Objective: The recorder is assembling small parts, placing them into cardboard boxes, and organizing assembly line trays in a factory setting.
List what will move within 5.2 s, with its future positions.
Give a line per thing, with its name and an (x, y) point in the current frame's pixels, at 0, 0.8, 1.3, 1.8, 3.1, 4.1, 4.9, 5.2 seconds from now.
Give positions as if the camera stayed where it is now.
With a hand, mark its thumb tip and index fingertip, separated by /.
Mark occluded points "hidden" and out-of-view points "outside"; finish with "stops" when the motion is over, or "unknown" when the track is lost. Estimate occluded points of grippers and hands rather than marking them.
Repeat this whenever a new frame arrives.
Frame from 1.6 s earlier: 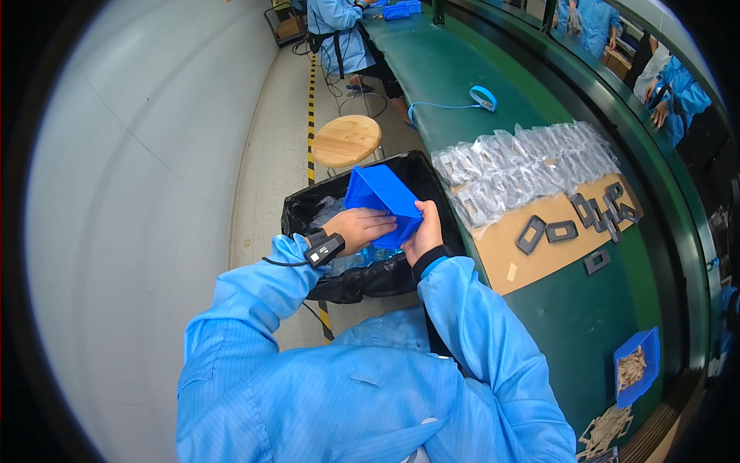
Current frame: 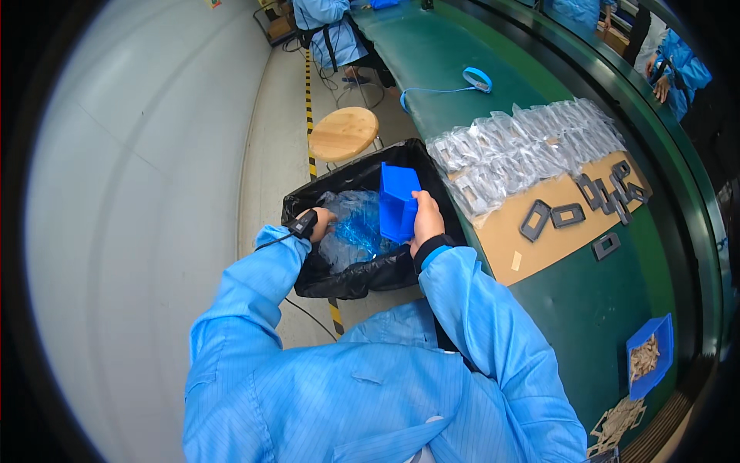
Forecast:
empty blue plastic parts bin: (398, 203) (392, 183) (391, 182) (391, 180) (404, 177) (397, 202) (402, 199) (397, 193)
left hand: (332, 228)/(331, 223) (330, 184)/(344, 191) (347, 211)/(350, 198) (353, 200)/(350, 194) (429, 227)/(432, 214) (370, 246)/(363, 232) (371, 216)/(369, 216) (357, 206)/(356, 201)
right hand: (418, 191)/(413, 191) (426, 184)/(404, 180) (427, 184)/(405, 179) (432, 189)/(407, 178) (450, 190)/(430, 187) (415, 194)/(411, 188) (426, 192)/(415, 188) (432, 192)/(411, 188)

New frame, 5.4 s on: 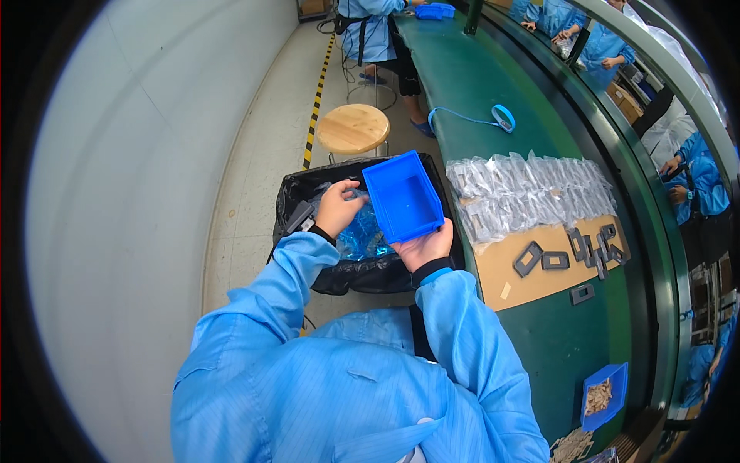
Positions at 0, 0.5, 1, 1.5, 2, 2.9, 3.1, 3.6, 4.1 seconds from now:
empty blue plastic parts bin: (404, 198) (400, 195) (382, 198) (390, 205) (394, 203) (413, 204) (401, 209) (402, 241) (386, 232)
left hand: (359, 188)/(356, 187) (370, 175)/(372, 168) (367, 186)/(387, 187) (349, 230)/(346, 218) (376, 233)/(383, 212) (341, 181)/(350, 194) (332, 194)/(335, 198) (334, 206)/(337, 216) (314, 216)/(321, 193)
right hand: (437, 211)/(414, 196) (435, 207)/(410, 192) (397, 213)/(405, 199) (408, 203)/(402, 200) (424, 200)/(400, 202) (442, 196)/(421, 188) (447, 202)/(410, 190) (426, 216)/(380, 215) (431, 214)/(384, 206)

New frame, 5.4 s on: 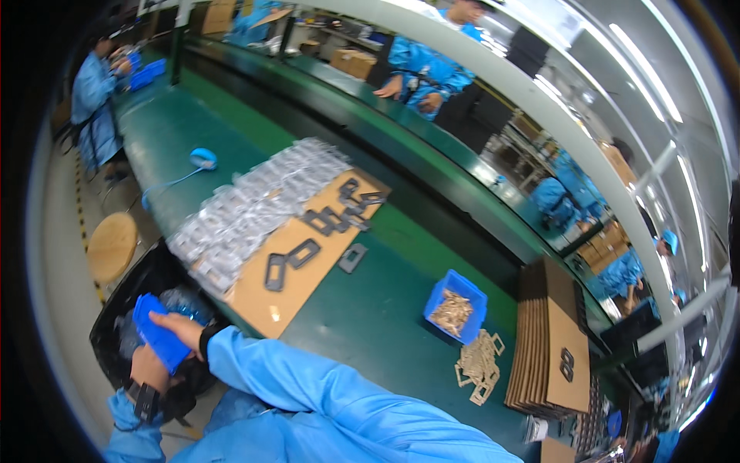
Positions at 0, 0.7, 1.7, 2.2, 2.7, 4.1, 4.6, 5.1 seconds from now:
empty blue plastic parts bin: (160, 332) (158, 327) (165, 328) (182, 306) (205, 321) (232, 281) (392, 300) (448, 194)
left hand: (177, 382)/(176, 350) (175, 377)/(173, 340) (184, 382)/(180, 345) (173, 371)/(169, 363) (150, 351)/(145, 344) (245, 362)/(249, 337) (216, 277)/(212, 275) (147, 339)/(149, 336)
right hand: (153, 310)/(150, 326) (155, 305)/(150, 325) (156, 309)/(156, 327) (197, 273)/(171, 279) (193, 281)/(165, 301) (286, 367)/(269, 313) (427, 367)/(433, 352) (452, 210)/(461, 206)

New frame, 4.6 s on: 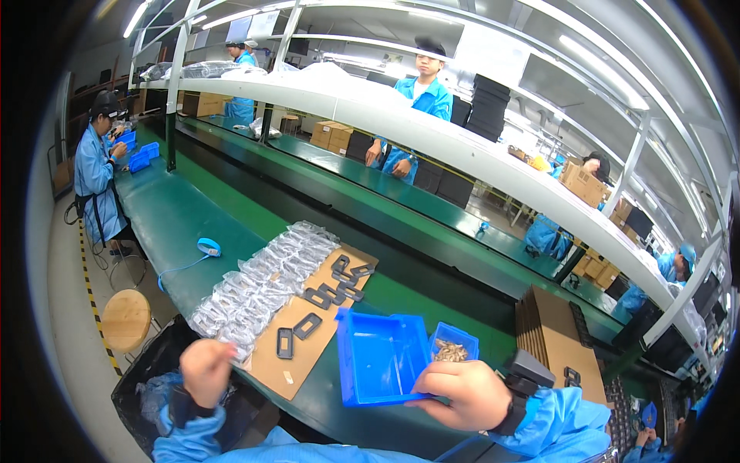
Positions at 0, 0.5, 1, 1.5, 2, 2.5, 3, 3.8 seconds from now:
empty blue plastic parts bin: (383, 358) (426, 256) (394, 231) (424, 203) stops
left hand: (231, 352)/(227, 350) (165, 408)/(166, 406) (164, 413)/(165, 410) (171, 399)/(166, 400) (174, 398)/(166, 387) (174, 392)/(165, 377) (157, 376)/(145, 359) (164, 389)/(161, 376)
right hand: (416, 407)/(419, 394) (431, 270)/(439, 264) (402, 234)/(410, 218) (362, 342)/(343, 330) outside unknown

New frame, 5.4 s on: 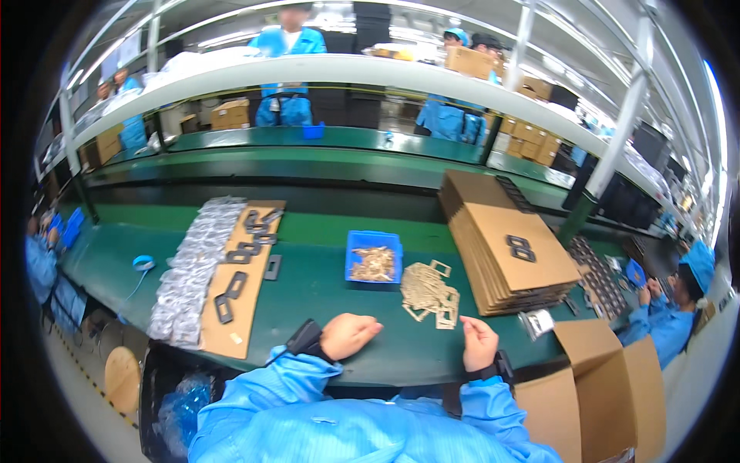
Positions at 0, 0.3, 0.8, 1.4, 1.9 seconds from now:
left hand: (376, 329)/(366, 334) (375, 329)/(362, 338) (276, 360)/(333, 350) outside/(367, 435) outside/(364, 450)
right hand: (463, 325)/(457, 320) (464, 329)/(458, 329) (458, 329)/(453, 328) (444, 332)/(442, 331) (444, 335)/(442, 334)

